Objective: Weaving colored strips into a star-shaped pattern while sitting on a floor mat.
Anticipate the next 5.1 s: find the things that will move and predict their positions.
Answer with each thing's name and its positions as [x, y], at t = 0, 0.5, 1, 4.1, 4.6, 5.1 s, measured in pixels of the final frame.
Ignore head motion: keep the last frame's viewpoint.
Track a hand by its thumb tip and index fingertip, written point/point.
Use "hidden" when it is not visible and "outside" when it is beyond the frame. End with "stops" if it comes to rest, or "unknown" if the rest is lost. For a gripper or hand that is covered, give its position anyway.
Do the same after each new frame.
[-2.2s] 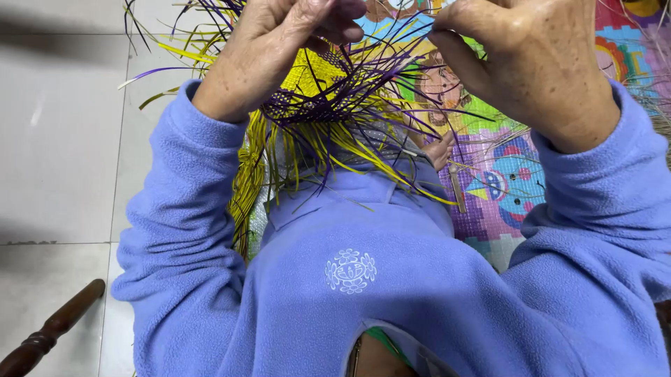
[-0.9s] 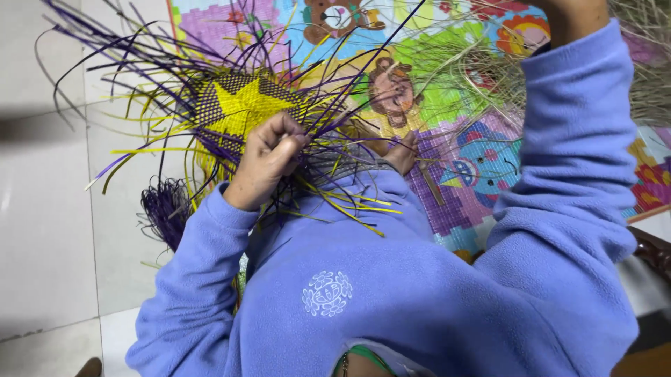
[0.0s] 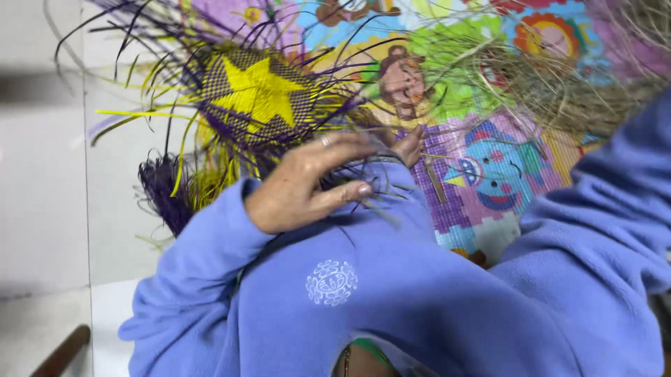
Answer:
long purple strip: [356, 93] [327, 121] [326, 113] [187, 151] [266, 103] hidden
left hand: [370, 184]/[374, 152] [293, 158]/[302, 155] [314, 130]/[315, 118] [185, 190]/[179, 200] [188, 221]/[178, 235] [195, 194]/[191, 205]

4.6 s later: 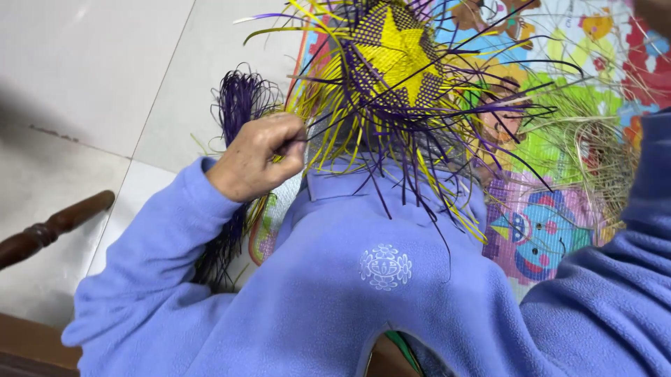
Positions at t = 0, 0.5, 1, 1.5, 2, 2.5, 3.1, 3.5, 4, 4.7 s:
yellow and purple woven star piece: [398, 57] [398, 57] [398, 57] [429, 46] [444, 46] [437, 41] [447, 58] stops
thin yellow strip: hidden hidden hidden hidden [304, 99] [257, 114] [246, 123] [233, 143] [304, 135] [313, 135]
left hand: [308, 145]/[292, 154] [333, 123]/[324, 132] [281, 67]/[300, 90] [324, 93]/[329, 67] [230, 133]/[238, 136] [183, 138]/[190, 144] [163, 158]/[170, 164] [146, 120]/[152, 105] [297, 149]/[294, 144] [311, 147]/[308, 148]
right hand: [622, 10]/[632, 32] [501, 34]/[499, 16] [427, 49]/[417, 43] [383, 87]/[380, 88] [402, 93]/[398, 93] [389, 98]/[385, 84] [348, 128]/[330, 111] [330, 135]/[337, 136] [333, 137]/[339, 139] [326, 141]/[324, 138]

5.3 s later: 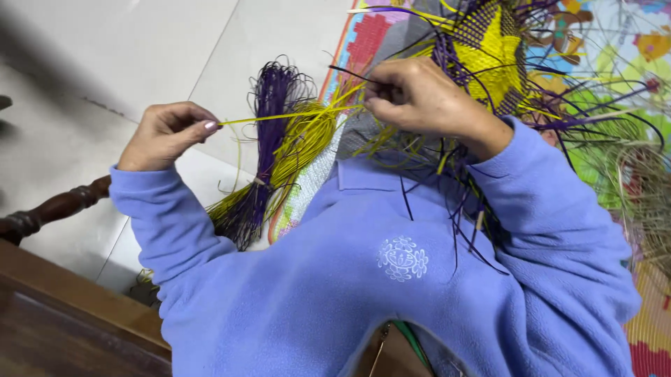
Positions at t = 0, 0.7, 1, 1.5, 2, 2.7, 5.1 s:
thin yellow strip: [288, 115] [249, 91] [183, 18] [336, 139] hidden hidden hidden
left hand: [211, 129]/[215, 120] [156, 67]/[158, 72] [113, 68]/[114, 68] [296, 154]/[289, 151] [319, 126]/[314, 126] [289, 78]/[296, 69] [174, 168]/[183, 165]
right hand: [376, 104]/[378, 103] [366, 128]/[369, 125] [368, 145]/[368, 139] [396, 129]/[376, 105] [451, 92]/[447, 69] [510, 73]/[518, 64] unknown

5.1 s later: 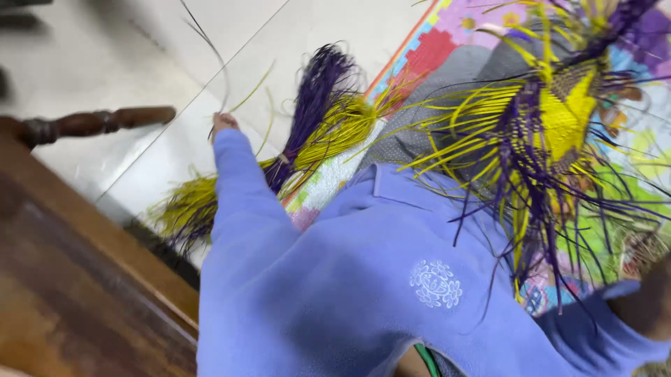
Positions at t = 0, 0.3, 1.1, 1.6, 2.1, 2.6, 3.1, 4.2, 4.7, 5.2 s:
yellow and purple woven star piece: [561, 117] [561, 117] [600, 140] [582, 142] [579, 138] [597, 141] [585, 135] [596, 131] [582, 144] [570, 138]
thin dark purple strip: [218, 58] [248, 34] [400, 93] stops
left hand: [213, 117]/[224, 118] [218, 88]/[224, 90] [569, 117]/[564, 109] [562, 149]/[548, 135] [542, 150]/[536, 134] [575, 169]/[549, 138] [549, 150]/[545, 127] [537, 150]/[539, 139] [550, 166]/[544, 142] [551, 164]/[548, 146]

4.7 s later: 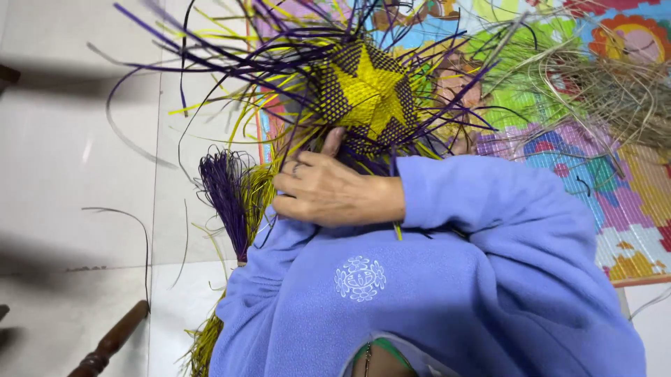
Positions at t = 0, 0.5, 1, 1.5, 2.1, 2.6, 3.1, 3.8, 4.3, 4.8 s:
yellow and purple woven star piece: [366, 92] [365, 90] [362, 95] [351, 84] [352, 88] [352, 88] [355, 84] [359, 87] [358, 81] [362, 112]
left hand: [345, 134]/[330, 121] [350, 129]/[341, 117] [343, 128]/[337, 115] [308, 188]/[300, 175] [294, 137]/[286, 135] [308, 129]/[311, 136] [314, 130]/[316, 128] [326, 129]/[316, 123] [329, 133]/[327, 128] [322, 115]/[319, 113]
right hand: [270, 209]/[286, 201] [266, 240]/[278, 188] [296, 230]/[271, 199] [341, 123]/[345, 95] [342, 127]/[348, 105] [341, 130]/[351, 115] [342, 134]/[348, 118] [347, 139]/[347, 129] [336, 130]/[339, 132] [310, 75]/[303, 87]

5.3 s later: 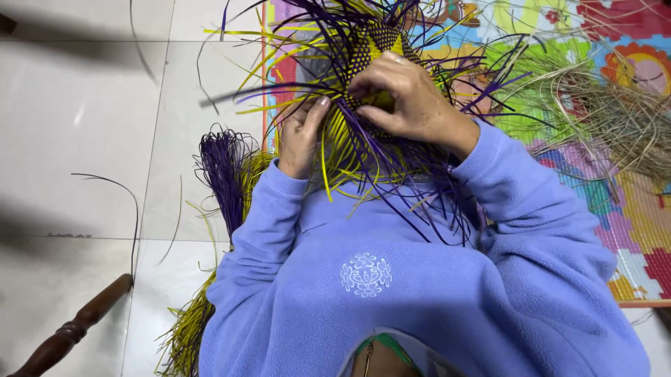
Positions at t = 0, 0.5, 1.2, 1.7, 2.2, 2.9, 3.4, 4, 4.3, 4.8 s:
left hand: [324, 106]/[332, 100] [329, 106]/[334, 104] [336, 113]/[336, 107] [330, 109]/[333, 102] [327, 108]/[330, 115] [333, 106]/[331, 104] [336, 113]/[331, 104] [335, 119]/[330, 112] [336, 119]/[331, 108] [333, 112]/[331, 112]
right hand: [366, 110]/[355, 91] [354, 108]/[342, 93] [341, 100]/[341, 93] [348, 97]/[345, 92] [348, 106]/[344, 101] [345, 100]/[341, 95] [352, 108]/[347, 100] [339, 110]/[334, 100] [337, 106]/[337, 98] [357, 131]/[357, 121]

